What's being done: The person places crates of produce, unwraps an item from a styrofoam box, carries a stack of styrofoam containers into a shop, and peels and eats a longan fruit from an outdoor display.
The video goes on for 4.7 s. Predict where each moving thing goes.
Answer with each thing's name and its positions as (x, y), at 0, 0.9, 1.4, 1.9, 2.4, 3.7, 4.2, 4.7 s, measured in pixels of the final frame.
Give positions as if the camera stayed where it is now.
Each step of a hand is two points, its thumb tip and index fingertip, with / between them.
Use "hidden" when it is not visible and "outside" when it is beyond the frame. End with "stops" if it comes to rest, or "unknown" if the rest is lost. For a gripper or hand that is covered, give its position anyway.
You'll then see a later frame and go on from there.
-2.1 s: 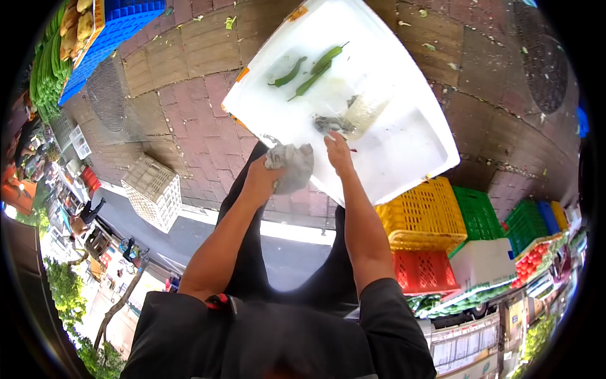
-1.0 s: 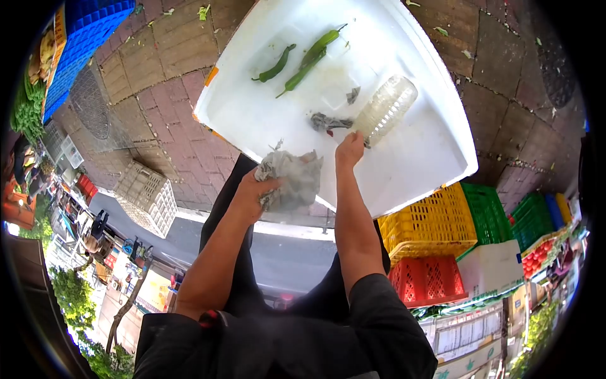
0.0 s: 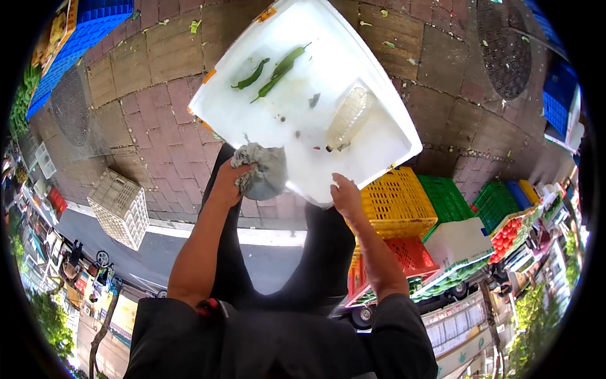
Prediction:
white styrofoam box with orange tape: (307, 102) (250, 109) (138, 211) (81, 232) (52, 254) (29, 231) (18, 213) hidden
crumpled gray paper wad: (260, 171) (180, 251) (108, 263) (108, 291) (102, 305) (61, 252) (39, 236) (26, 210)
left hand: (255, 165)/(257, 155) (168, 250)/(170, 238) (104, 264)/(103, 255) (105, 292)/(104, 283) (103, 307)/(100, 300) (62, 256)/(62, 253) (40, 239)/(40, 237) (27, 212)/(27, 209)
right hand: (334, 185)/(336, 174) (317, 226)/(317, 208) (112, 240)/(118, 220) (55, 254)/(56, 241) (31, 267)/(32, 260) (22, 233)/(23, 230) unknown

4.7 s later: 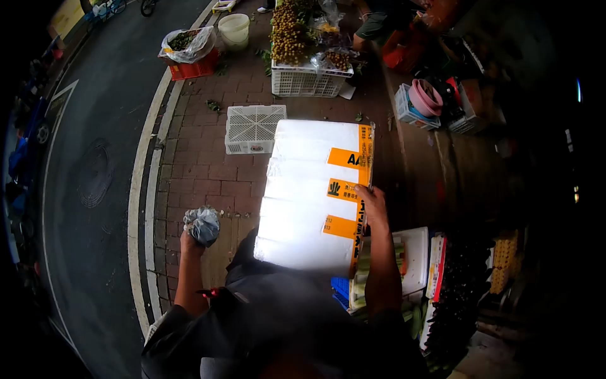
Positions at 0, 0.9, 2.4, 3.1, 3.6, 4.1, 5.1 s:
white styrofoam box with orange tape: (314, 197) (464, 127) (522, 163) (536, 172) (538, 180) (543, 199) (541, 252)
crumpled gray paper wad: (203, 226) (396, 99) (493, 119) (517, 141) (526, 157) (535, 178) (539, 230)
left hand: (197, 217)/(202, 210) (396, 91)/(398, 93) (493, 116)/(492, 118) (518, 139)/(517, 141) (526, 156)/(526, 158) (535, 177)/(535, 178) (540, 229)/(539, 231)
right hand: (357, 187)/(355, 185) (480, 136)/(477, 141) (530, 171)/(527, 174) (539, 176)/(538, 178) (541, 184)/(539, 186) (544, 203)/(542, 204) (542, 256)/(541, 257)

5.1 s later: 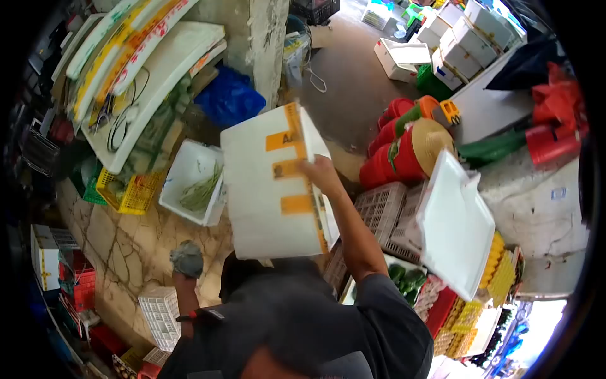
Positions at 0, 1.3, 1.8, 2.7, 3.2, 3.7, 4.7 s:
white styrofoam box with orange tape: (277, 184) (373, 31) (387, 20) outside outside outside outside
crumpled gray paper wad: (187, 259) (332, 19) outside hidden hidden hidden hidden
left hand: (178, 256)/(184, 248) (327, 12)/(321, 14) outside outside outside outside outside
right hand: (301, 163)/(301, 164) (387, 29)/(387, 32) (401, 15)/(400, 17) outside outside outside outside

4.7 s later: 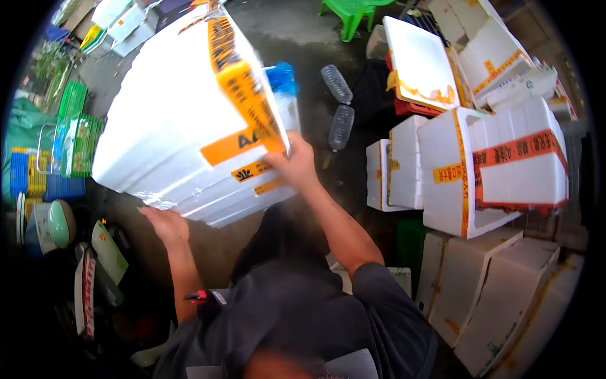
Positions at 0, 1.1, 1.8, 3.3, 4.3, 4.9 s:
white styrofoam box with orange tape: (194, 118) (406, 8) (418, 37) hidden hidden hidden
left hand: (142, 207)/(152, 181) (231, 170)/(240, 171) (240, 232)/(243, 234) (282, 345)/(285, 340) (316, 357)/(315, 351) outside
right hand: (264, 156)/(272, 139) (441, 44)/(443, 29) (477, 65)/(482, 55) (240, 241)/(239, 236) (229, 367)/(229, 364) outside

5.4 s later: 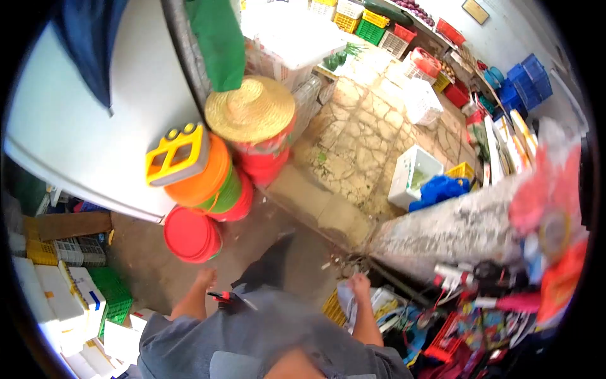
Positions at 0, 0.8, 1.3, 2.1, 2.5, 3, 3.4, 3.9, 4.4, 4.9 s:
white styrofoam lid: (289, 33) (289, 33) (287, 39) (266, 38) (266, 38) (266, 38) (266, 38) (266, 38) hidden hidden
left hand: (216, 266)/(216, 271) (337, 117)/(335, 122) (320, 51)/(316, 58) (331, 90)/(332, 95) (375, 62)/(376, 66) (358, 13)/(355, 16) (347, 27)/(348, 28) (329, 23)/(331, 23) outside outside
right hand: (353, 277)/(352, 277) (402, 173)/(402, 174) (420, 125)/(419, 128) (410, 86)/(410, 88) (405, 55)/(405, 57) (409, 57)/(409, 58) (385, 34)/(386, 35) (352, 9)/(352, 10) (332, 5)/(333, 6) outside

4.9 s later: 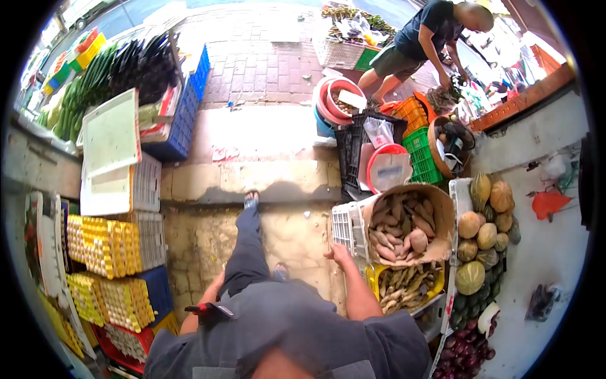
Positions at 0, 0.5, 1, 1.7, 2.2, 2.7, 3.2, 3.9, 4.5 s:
left hand: (234, 267)/(238, 277) (211, 120)/(212, 127) (211, 90)/(210, 95) (242, 28)/(241, 32) (257, 31)/(256, 38) outside/(258, 5) outside/(269, 0) outside (275, 9)/(272, 11)
right hand: (331, 246)/(331, 245) (301, 193)/(307, 196) (317, 101)/(311, 106) (321, 54)/(319, 62) (319, 31)/(317, 35) (323, 10)/(323, 11) (328, 17)/(327, 18) (320, 13)/(320, 15) (303, 35)/(305, 36)

